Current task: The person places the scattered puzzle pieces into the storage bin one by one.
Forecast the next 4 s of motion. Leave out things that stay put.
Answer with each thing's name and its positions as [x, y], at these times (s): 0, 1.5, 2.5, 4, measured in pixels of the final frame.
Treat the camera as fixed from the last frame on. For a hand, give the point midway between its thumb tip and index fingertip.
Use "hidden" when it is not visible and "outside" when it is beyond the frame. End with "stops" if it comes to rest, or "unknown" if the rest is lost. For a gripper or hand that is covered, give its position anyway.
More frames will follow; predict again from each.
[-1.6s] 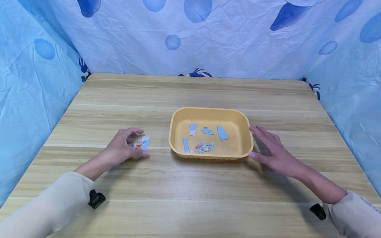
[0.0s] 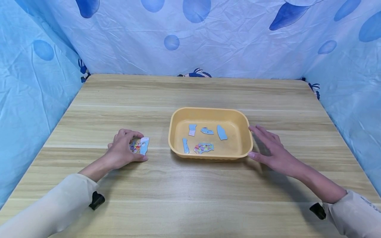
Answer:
blue puzzle piece with pale pink end: [144, 146] [148, 134] [168, 128] [207, 129]
left hand: [141, 148] [145, 136] [164, 130] [204, 131]

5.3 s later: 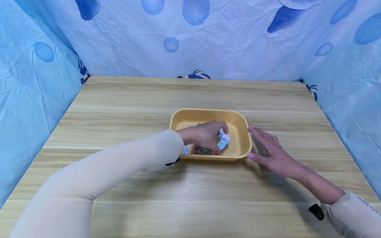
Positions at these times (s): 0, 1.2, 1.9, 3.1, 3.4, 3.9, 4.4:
left hand: [221, 145] [224, 140] [218, 134] [173, 125] [158, 124] [138, 131] [131, 143]

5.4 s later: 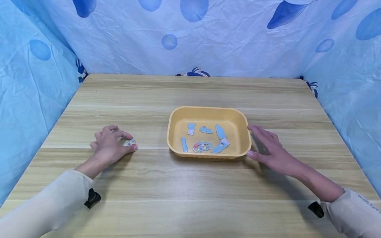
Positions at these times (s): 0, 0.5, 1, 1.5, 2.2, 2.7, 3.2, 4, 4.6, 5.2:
multicolored patterned puzzle piece: [130, 143] [131, 144] [127, 146] [128, 147] [134, 141] [147, 132] [161, 129] [189, 123] [219, 120] [236, 138]
left hand: [129, 145] [131, 146] [126, 149] [125, 150] [130, 144] [144, 135] [159, 132] [187, 127] [214, 125] [226, 139]

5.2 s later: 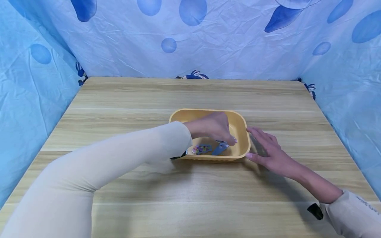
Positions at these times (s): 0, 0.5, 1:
multicolored patterned puzzle piece: [235, 140] [238, 149] [229, 154]
left hand: [225, 141] [230, 150] [231, 152]

